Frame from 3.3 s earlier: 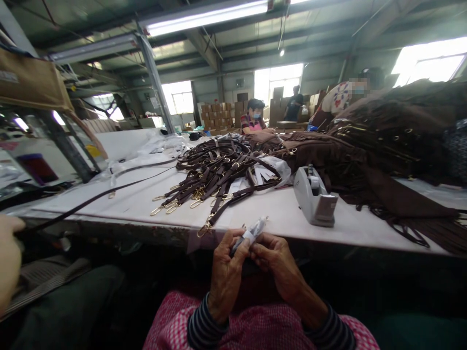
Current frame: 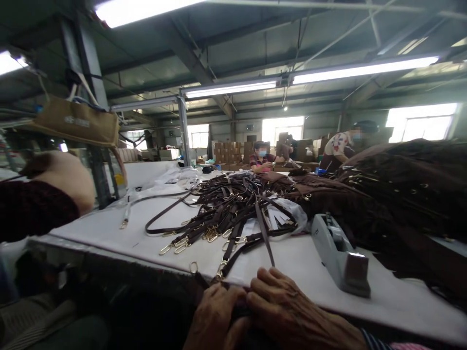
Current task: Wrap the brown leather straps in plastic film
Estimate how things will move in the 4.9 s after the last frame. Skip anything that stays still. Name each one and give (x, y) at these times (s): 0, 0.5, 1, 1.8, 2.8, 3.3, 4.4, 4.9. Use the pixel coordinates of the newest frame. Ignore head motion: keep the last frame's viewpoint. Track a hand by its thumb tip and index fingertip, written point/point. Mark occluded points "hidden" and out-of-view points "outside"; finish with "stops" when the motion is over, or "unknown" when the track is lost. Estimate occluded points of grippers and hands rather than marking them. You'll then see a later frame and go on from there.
brown leather strap with gold clasps: (270, 255) (312, 283) (279, 280) (267, 204) (280, 238) (259, 255) (259, 253) (289, 236)
right hand: (254, 324)/(247, 313) (302, 329)/(306, 345) (301, 283)/(295, 282) (262, 222)/(259, 218) (261, 247)/(257, 247) (266, 248)/(260, 248) (266, 246)/(259, 250) (256, 229)/(249, 243)

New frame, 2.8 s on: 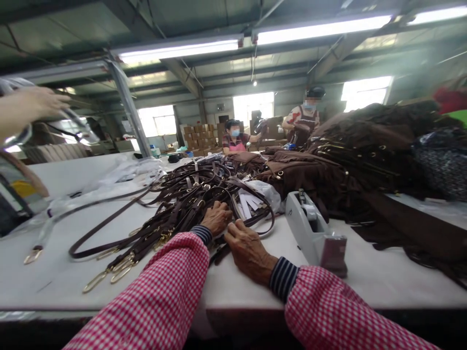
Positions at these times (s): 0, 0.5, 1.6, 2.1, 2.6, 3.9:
brown leather strap with gold clasps: (252, 228) (228, 254) (228, 251) (214, 266) stops
translucent plastic film sleeve: hidden hidden hidden (221, 266) (200, 322) hidden
left hand: (229, 219)/(230, 223) (218, 227)/(218, 215) (216, 212)/(215, 215) (219, 302)/(218, 319) outside outside
right hand: (231, 243)/(227, 244) (237, 242)/(230, 245) (236, 241)/(229, 247) (218, 227)/(212, 246) (189, 332)/outside unknown

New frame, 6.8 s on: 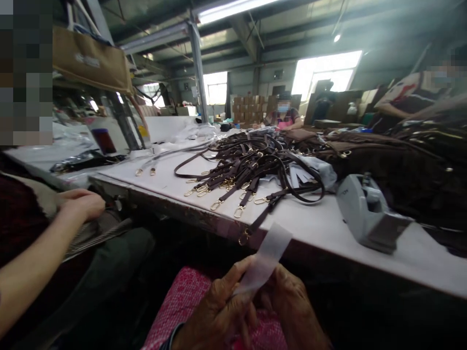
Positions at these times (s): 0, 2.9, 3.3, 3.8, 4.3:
brown leather strap with gold clasps: (271, 204) (279, 221) (272, 219) (297, 183) (287, 185)
translucent plastic film sleeve: (263, 262) (277, 265) (274, 277) (252, 258) (251, 262)
left hand: (252, 293)/(254, 258) (286, 275)/(274, 293) (277, 273)/(277, 291) (255, 256)/(256, 271) (255, 261)/(256, 275)
right hand: (279, 268)/(258, 284) (281, 215)/(273, 213) (273, 236)/(266, 218) (294, 177)/(297, 169) (281, 175)/(284, 168)

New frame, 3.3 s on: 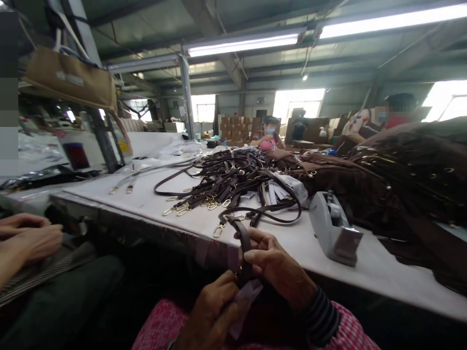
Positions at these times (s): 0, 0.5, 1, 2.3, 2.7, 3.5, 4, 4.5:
brown leather strap with gold clasps: (244, 238) (264, 203) (255, 205) (272, 225) (279, 214) (277, 228) (264, 239) (257, 254)
translucent plastic film sleeve: (247, 299) (229, 281) (228, 285) (245, 306) (244, 289) (251, 278) (245, 279) (233, 284)
left hand: (249, 295)/(250, 316) (232, 279)/(232, 296) (231, 284)/(232, 300) (254, 301)/(255, 297) (255, 281)/(254, 283) (267, 318)/(265, 260) (261, 300)/(260, 275) (252, 293)/(246, 275)
right hand: (244, 255)/(239, 238) (260, 198)/(264, 190) (248, 197)/(251, 190) (272, 221)/(276, 212) (279, 210)/(283, 202) (267, 239)/(271, 226) (258, 262)/(249, 249) (261, 250)/(255, 251)

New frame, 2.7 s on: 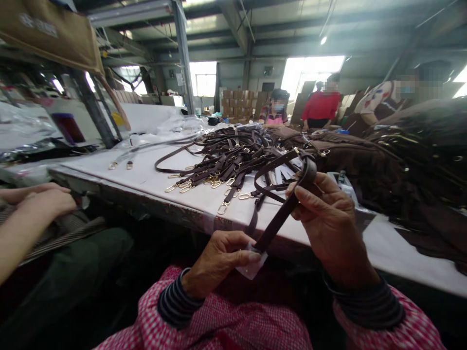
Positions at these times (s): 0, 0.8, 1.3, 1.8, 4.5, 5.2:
brown leather strap with gold clasps: (298, 192) (290, 207) (273, 217) (268, 232) (279, 214) (304, 232)
translucent plastic film sleeve: (252, 263) (259, 254) (252, 254) (239, 258) (254, 241) (272, 247)
left hand: (263, 257)/(261, 258) (276, 291)/(273, 238) (268, 274)/(267, 251) (259, 267)/(251, 250) (286, 257)/(273, 253) (290, 265)/(279, 270)
right hand: (296, 188)/(300, 179) (279, 217)/(282, 205) (267, 240)/(257, 227) (272, 228)/(264, 229) (276, 230)/(271, 227) (310, 236)/(303, 229)

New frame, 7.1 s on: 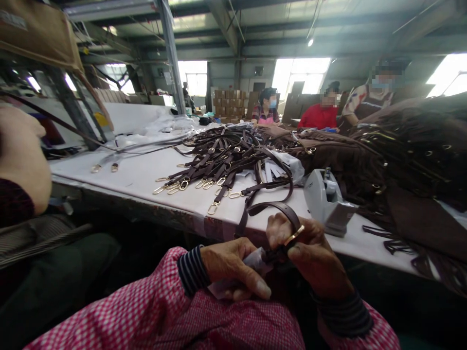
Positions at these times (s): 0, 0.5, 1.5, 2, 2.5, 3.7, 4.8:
brown leather strap with gold clasps: (285, 241) (270, 226) (266, 225) (281, 228) (295, 228) (281, 206) (288, 195)
translucent plastic film sleeve: (250, 263) (250, 241) (250, 241) (251, 250) hidden (250, 235) (253, 227)
left hand: (271, 299)/(252, 290) (274, 247)/(260, 255) (280, 250)/(279, 244) (292, 267)/(274, 275) (302, 264)/(300, 254) (273, 252)/(249, 261) (287, 230)/(269, 247)
right hand: (290, 249)/(283, 244) (269, 225)/(269, 225) (262, 234)/(254, 219) (280, 211)/(268, 225) (279, 231)/(268, 243) (277, 194)/(278, 205) (297, 171)/(277, 191)

